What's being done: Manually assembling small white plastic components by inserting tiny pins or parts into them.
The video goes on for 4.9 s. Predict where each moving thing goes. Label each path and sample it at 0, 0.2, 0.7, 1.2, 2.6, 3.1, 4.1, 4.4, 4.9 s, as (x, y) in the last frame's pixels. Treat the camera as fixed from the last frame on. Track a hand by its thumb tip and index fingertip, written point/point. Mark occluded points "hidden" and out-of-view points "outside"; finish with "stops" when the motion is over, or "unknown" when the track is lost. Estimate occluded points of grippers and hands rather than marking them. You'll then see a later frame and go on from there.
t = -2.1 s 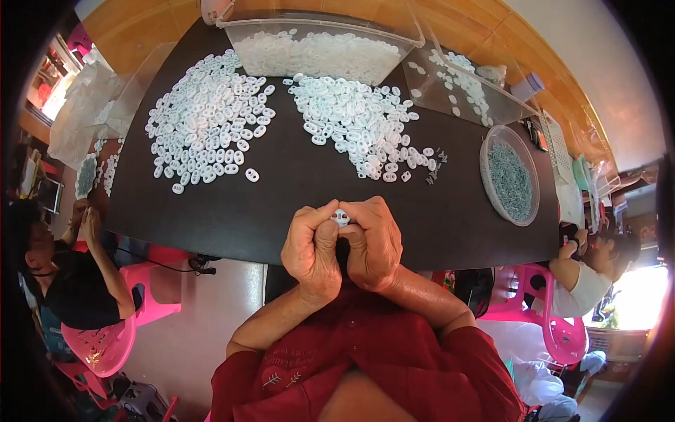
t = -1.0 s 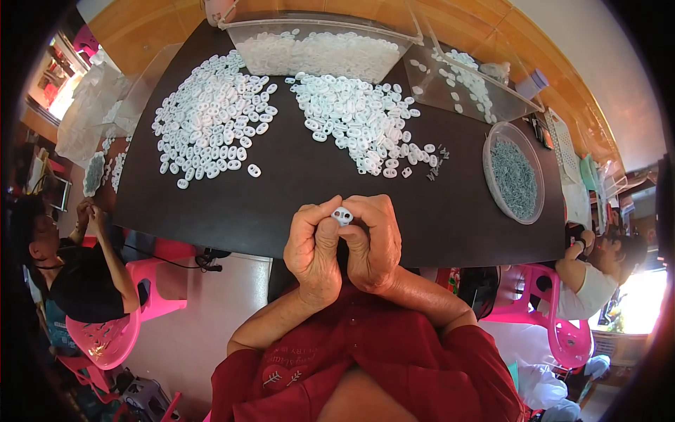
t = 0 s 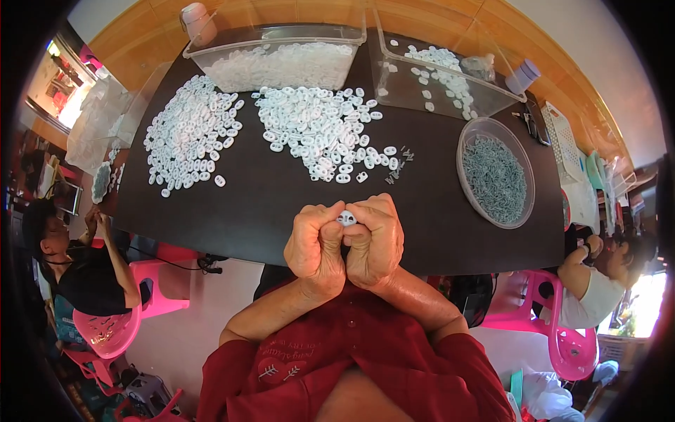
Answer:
white two-hole cord lock: (347, 218) (355, 209) (329, 222) (295, 227) hidden hidden hidden hidden hidden
white oval plastic shell: hidden hidden hidden hidden hidden (330, 176) (309, 186) (306, 186) (303, 185)
left hand: (338, 224)/(335, 207) (343, 213)/(347, 197) (316, 227)/(320, 210) (282, 232)/(290, 213) (319, 206)/(324, 185) (315, 188)/(321, 164) (306, 194)/(305, 182) (303, 194)/(298, 184) (286, 192)/(281, 181)
right hand: (338, 222)/(351, 207) (346, 214)/(363, 196) (321, 224)/(335, 211) (293, 228)/(299, 215) (394, 118)/(383, 111) (359, 165)/(348, 162) (335, 173)/(333, 169) (328, 172)/(329, 174) (325, 175)/(324, 174)

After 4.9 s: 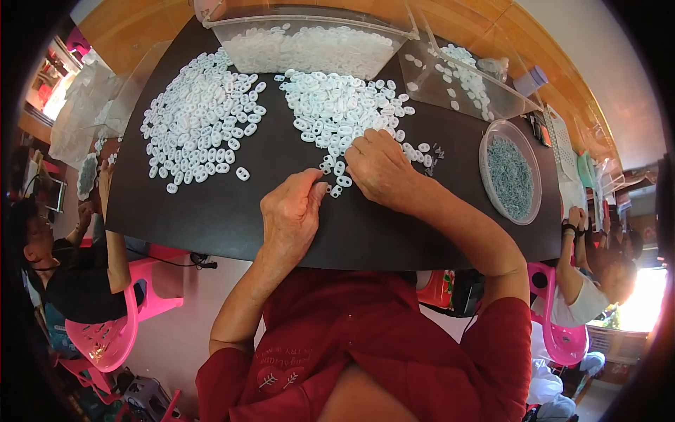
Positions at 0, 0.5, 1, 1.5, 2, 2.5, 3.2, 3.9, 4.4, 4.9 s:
tiny metal spring: hidden hidden hidden hidden hidden (350, 188) (343, 189) (340, 189) (338, 189) (337, 194)
left hand: (324, 188)/(320, 175) (320, 183)/(316, 176) (332, 166)/(337, 181) (333, 166)/(335, 176) (321, 191)/(323, 186) (328, 189)/(323, 180) (332, 186)/(336, 189) (335, 188)/(337, 192) (328, 191)/(334, 181) (331, 199)/(335, 188)
right hand: (359, 169)/(361, 168) (356, 160)/(359, 162) (349, 172)/(349, 172) (353, 172)/(354, 171) (367, 178)/(369, 174) (360, 192)/(362, 188) (351, 196)/(349, 190) (345, 194)/(347, 194) (345, 193)/(342, 192) (344, 196)/(344, 201)

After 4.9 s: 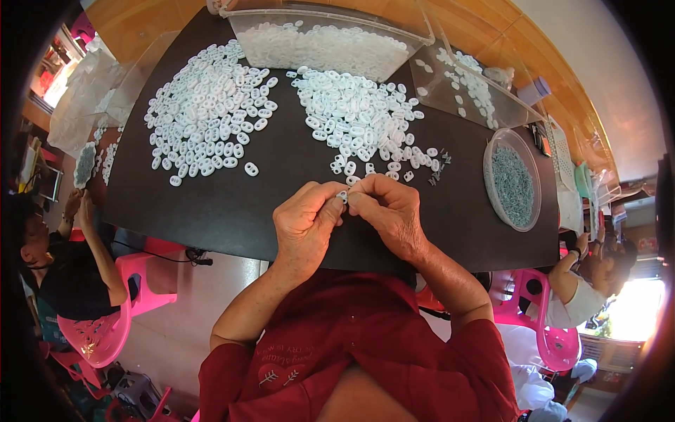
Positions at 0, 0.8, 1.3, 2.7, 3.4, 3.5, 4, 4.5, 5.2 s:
white oval plastic shell: (392, 175) (392, 175) (390, 183) (361, 186) (356, 188) stops
left hand: (342, 200)/(347, 189) (332, 190)/(338, 183) (337, 191)/(343, 186) (347, 197)/(348, 190) stops
right hand: (355, 197)/(354, 202) (415, 192)/(415, 181) (404, 189)/(393, 181) (369, 183)/(365, 176) (365, 187)/(361, 178) (365, 187)/(360, 178) (363, 190)/(357, 181) (362, 187)/(357, 183) (361, 204)/(357, 190)

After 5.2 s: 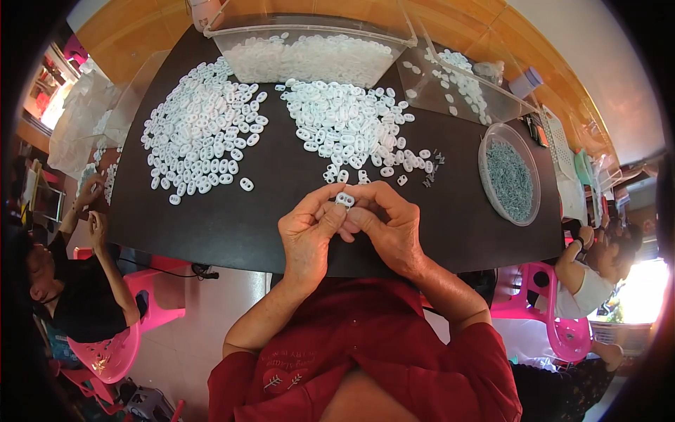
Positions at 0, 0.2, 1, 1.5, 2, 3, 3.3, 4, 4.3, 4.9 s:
small white plastic insert: (343, 207) (343, 208) (344, 214) (342, 214) (339, 219) (336, 225) (336, 228) (336, 233) hidden hidden
white oval plastic shell: (345, 199) (345, 200) (345, 207) (342, 204) (341, 213) (337, 219) (336, 223) (336, 229) (336, 229) (465, 122)
left hand: (341, 205)/(344, 186) (339, 204)/(342, 186) (340, 212)/(343, 193) (333, 211)/(335, 191) (329, 218)/(332, 201) (324, 225)/(332, 210) (326, 227)/(330, 213) (324, 237)/(327, 218) (327, 235)/(330, 218) (335, 221)/(337, 199)
right hand: (355, 211)/(350, 198) (353, 217)/(350, 193) (350, 217)/(349, 196) (338, 222)/(347, 192) (334, 224)/(346, 204) (332, 227)/(342, 211) (335, 225)/(342, 213) (330, 235)/(341, 216) (333, 232)/(341, 218) (472, 126)/(475, 122)

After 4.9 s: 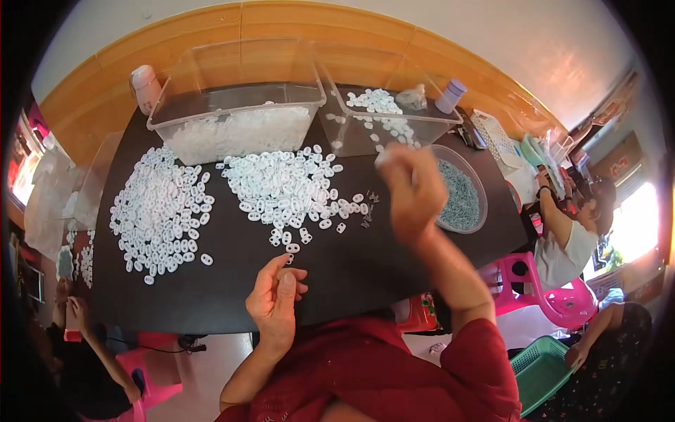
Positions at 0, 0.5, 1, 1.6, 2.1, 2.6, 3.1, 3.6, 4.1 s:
small white plastic insert: (341, 227) (341, 227) (346, 229) (331, 280) (316, 265) (313, 267) stops
left hand: (289, 274)/(286, 254) (282, 260)/(281, 247) (326, 262)/(325, 250) (326, 281)/(327, 270) (313, 270)/(309, 258) (312, 270)/(313, 264) (311, 271)/(312, 268) stops
right hand: (390, 161)/(390, 157) (384, 152)/(381, 143) (355, 228)/(358, 226) (336, 274)/(331, 278) (373, 226)/(371, 219) (366, 230)/(365, 225) (371, 219)/(370, 213) (380, 195)/(378, 189) (378, 191)/(372, 187)

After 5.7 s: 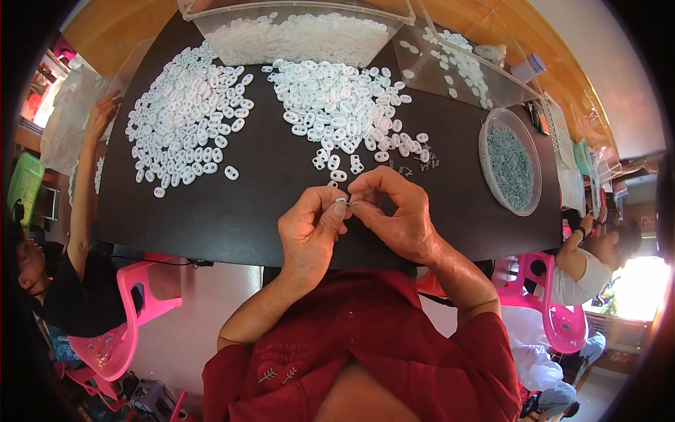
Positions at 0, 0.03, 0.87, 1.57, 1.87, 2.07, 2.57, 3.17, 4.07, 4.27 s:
small white plastic insert: (341, 202) (340, 202) (335, 202) (308, 194) (307, 191) (306, 190) (318, 192) (324, 191) stops
tiny metal spring: (349, 204) (349, 204) (342, 201) (318, 192) (317, 190) (316, 189) (325, 192) (331, 193) stops
white oval plastic shell: (339, 175) (339, 175) (339, 175) (339, 175) (339, 176) (342, 177) (346, 188) (342, 187) (337, 185) (336, 186)
left hand: (342, 203)/(346, 200) (343, 203)/(346, 200) (334, 203)/(340, 197) (308, 195)/(313, 188) unknown
right hand: (356, 205)/(355, 190) (356, 206)/(354, 190) (348, 200)/(348, 190) (360, 177)/(356, 165) (350, 176)/(347, 171) (351, 178)/(349, 172) (348, 178)/(341, 184) (349, 179)/(336, 179) (346, 186)/(340, 179) (345, 186)/(339, 180)

